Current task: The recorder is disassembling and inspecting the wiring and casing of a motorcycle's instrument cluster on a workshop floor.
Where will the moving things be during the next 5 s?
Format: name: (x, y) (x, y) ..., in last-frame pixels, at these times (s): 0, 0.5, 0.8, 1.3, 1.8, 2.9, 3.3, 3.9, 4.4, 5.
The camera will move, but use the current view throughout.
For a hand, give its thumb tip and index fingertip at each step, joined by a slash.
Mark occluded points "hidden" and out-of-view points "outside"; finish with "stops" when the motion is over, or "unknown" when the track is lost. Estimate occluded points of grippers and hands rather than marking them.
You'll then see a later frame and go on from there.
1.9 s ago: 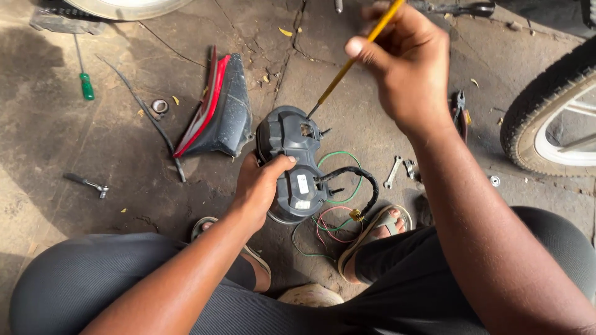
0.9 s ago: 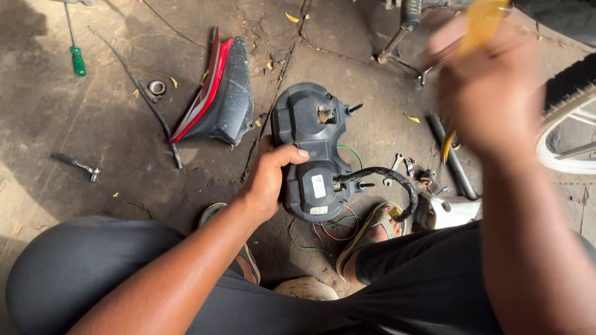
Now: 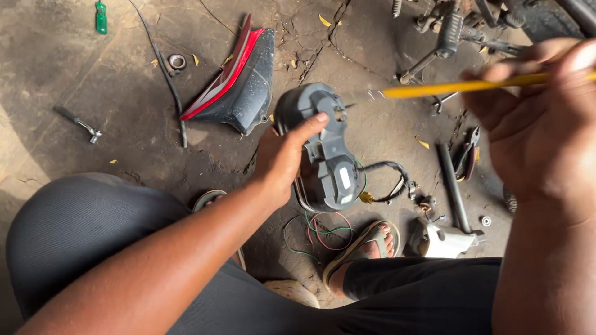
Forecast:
yellow-shaft screwdriver with green handle: (484, 85) (479, 100) (467, 104) (468, 90) (435, 83) (494, 68) (401, 161) (346, 217) stops
white motorcycle instrument cluster: (307, 153) (304, 149) (302, 148) (301, 148) (305, 153) (307, 153) (306, 153) (305, 145) (306, 140) (299, 133)
dark gray cluster back cover: (322, 146) (322, 144) (319, 142) (315, 141) (316, 148) (322, 148) (320, 150) (332, 140) (338, 134) (339, 121)
left hand: (325, 120)/(323, 119) (317, 116)/(314, 110) (316, 114)/(313, 108) (311, 112)/(308, 115) (307, 116)/(311, 121) (311, 114)/(315, 122) (310, 117)/(313, 119) (304, 107)/(323, 117) (287, 92)/(339, 96) (272, 89)/(328, 82)
right hand: (576, 63)/(537, 69) (460, 88)/(455, 96) (466, 89)/(458, 100) (417, 102)/(433, 68) (411, 107)/(418, 71) (522, 57)/(533, 28) (408, 146)/(410, 145) (310, 179)/(376, 124) (319, 179)/(391, 112) (320, 177)/(393, 105)

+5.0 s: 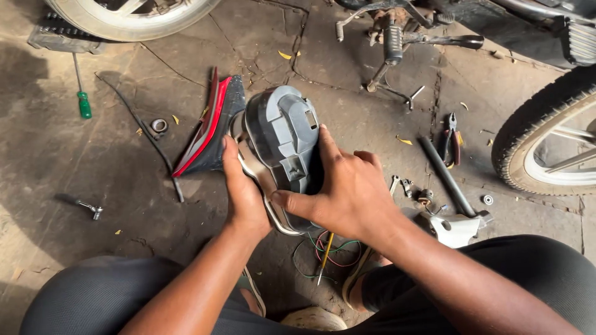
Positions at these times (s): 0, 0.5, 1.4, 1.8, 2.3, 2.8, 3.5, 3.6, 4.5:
white motorcycle instrument cluster: (261, 169) (266, 168) (247, 149) (242, 140) (252, 145) (254, 145) (258, 135) (249, 132) (238, 135)
dark gray cluster back cover: (292, 152) (297, 150) (387, 122) (341, 136) (324, 128) (316, 134) (314, 149) (317, 151) (304, 148)
left hand: (225, 137)/(278, 119) (230, 134)/(278, 120) (184, 142)/(225, 108) (176, 140)/(220, 103) (183, 138)/(231, 107) (188, 133)/(239, 104) (189, 106)/(245, 81) (179, 105)/(235, 78) (165, 122)/(216, 85)
right hand: (281, 206)/(337, 127) (286, 191)/(334, 123) (402, 135)/(368, 137) (375, 146)/(343, 154) (375, 129)/(332, 128) (361, 136)/(317, 137) (351, 135)/(309, 144) (348, 136)/(312, 145) (346, 148)/(307, 148)

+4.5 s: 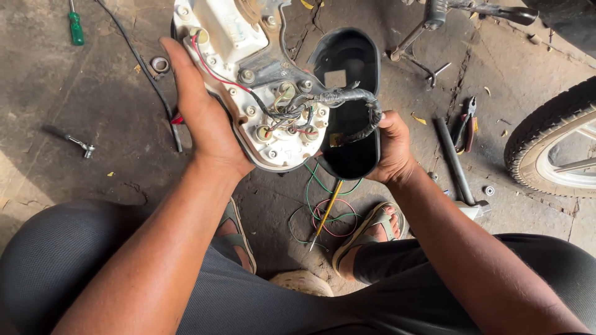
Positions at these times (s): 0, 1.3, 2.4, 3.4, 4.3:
white motorcycle instrument cluster: (253, 79) (226, 70) (266, 111) (270, 111) (275, 115)
dark gray cluster back cover: (347, 103) (351, 116) (403, 129) stops
black-handled socket driver: hidden hidden (302, 140) (361, 134) (342, 142)
left hand: (164, 45)/(233, 7) (134, 66)/(187, 18) (185, 68)/(250, 56) (230, 68)/(268, 66) (257, 78)/(274, 76)
right hand: (375, 114)/(328, 108) (365, 128)/(340, 114) (310, 141)/(309, 137) (381, 152)/(375, 124) (343, 154)/(350, 145)

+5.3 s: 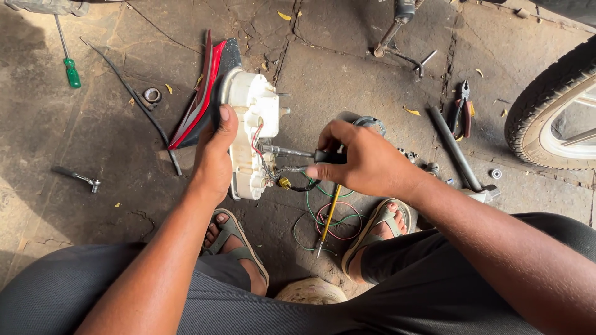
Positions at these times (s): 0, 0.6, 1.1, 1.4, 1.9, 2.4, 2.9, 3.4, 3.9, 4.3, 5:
white motorcycle instrument cluster: (250, 133) (256, 135) (250, 133) (234, 129) (241, 131) (238, 144) (244, 150) (250, 152) (252, 144) (260, 145) (261, 134)
black-handled socket driver: (313, 155) (314, 161) (316, 163) (315, 175) (315, 178) (346, 153) (351, 136) (334, 136) (329, 149) (334, 148) (326, 149)
left hand: (225, 109)/(252, 102) (232, 113)/(256, 106) (220, 116)/(248, 106) (200, 134)/(217, 104) (210, 151)/(215, 115) (204, 142)/(223, 118) (180, 119)/(251, 107) (204, 119)/(244, 107) (228, 129)/(245, 109) (237, 132)/(250, 134) (257, 129)/(257, 117)
right hand: (308, 167)/(325, 160) (314, 167)/(332, 175) (318, 180)/(328, 160) (310, 192)/(342, 186) (318, 186)/(342, 201) (335, 164)/(357, 163) (352, 155)/(360, 136) (346, 152)/(347, 134) (327, 152)/(343, 171) (328, 160)/(345, 158) (318, 155)/(334, 165)

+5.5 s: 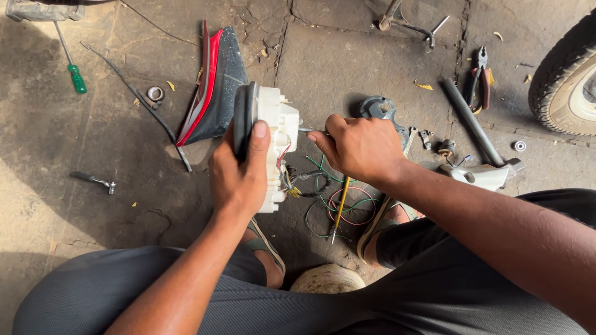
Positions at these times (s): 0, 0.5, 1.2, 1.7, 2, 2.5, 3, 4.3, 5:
white motorcycle instrument cluster: (270, 144) (271, 143) (237, 127) (244, 124) (235, 123) (243, 125) (236, 115) stops
black-handled socket driver: (324, 132) (321, 134) (320, 141) (321, 145) (307, 142) (313, 149) (307, 140) (311, 148) (313, 148)
left hand: (264, 126)/(260, 121) (264, 134)/(262, 119) (208, 113)/(230, 93) (214, 113)/(236, 91) (203, 111)/(229, 90) (212, 118)/(229, 91) (207, 112)/(230, 100) (204, 110)/(226, 84) (203, 111)/(227, 89)
right hand: (312, 138)/(342, 139) (314, 138)/(345, 149) (322, 152)/(335, 144) (321, 157)/(331, 146) (325, 153)/(310, 135) (312, 157)/(326, 156) (308, 150)/(328, 154) (310, 143)/(329, 169) (312, 143)/(325, 167)

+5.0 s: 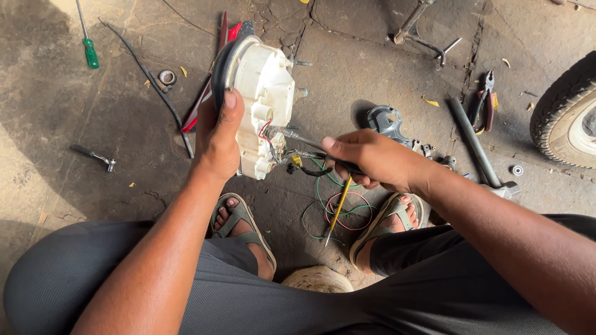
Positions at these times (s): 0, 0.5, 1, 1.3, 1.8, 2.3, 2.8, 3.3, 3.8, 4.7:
white motorcycle instrument cluster: (256, 106) (262, 107) (267, 113) (265, 120) (282, 126) (292, 126) (271, 148) (274, 153) (278, 151) (266, 138)
black-handled socket driver: (326, 149) (326, 144) (329, 138) (323, 138) (320, 147) (317, 150) (327, 159) (321, 167) (322, 167) (322, 138)
left hand: (228, 95)/(251, 78) (236, 99)/(258, 83) (250, 89)/(255, 83) (251, 99)/(258, 92) (273, 122)/(272, 102) (288, 124)/(283, 104) (239, 104)/(266, 113) (254, 111)/(271, 131) (264, 108)/(280, 136) (248, 102)/(265, 119)
right hand: (327, 144)/(335, 169) (324, 150)/(341, 152) (320, 143)/(342, 138) (317, 141)/(340, 139) (313, 150)/(343, 153) (314, 155)/(340, 170) (317, 163)/(347, 149) (316, 154)/(346, 160) (321, 146)/(347, 165) (321, 133)/(353, 138)

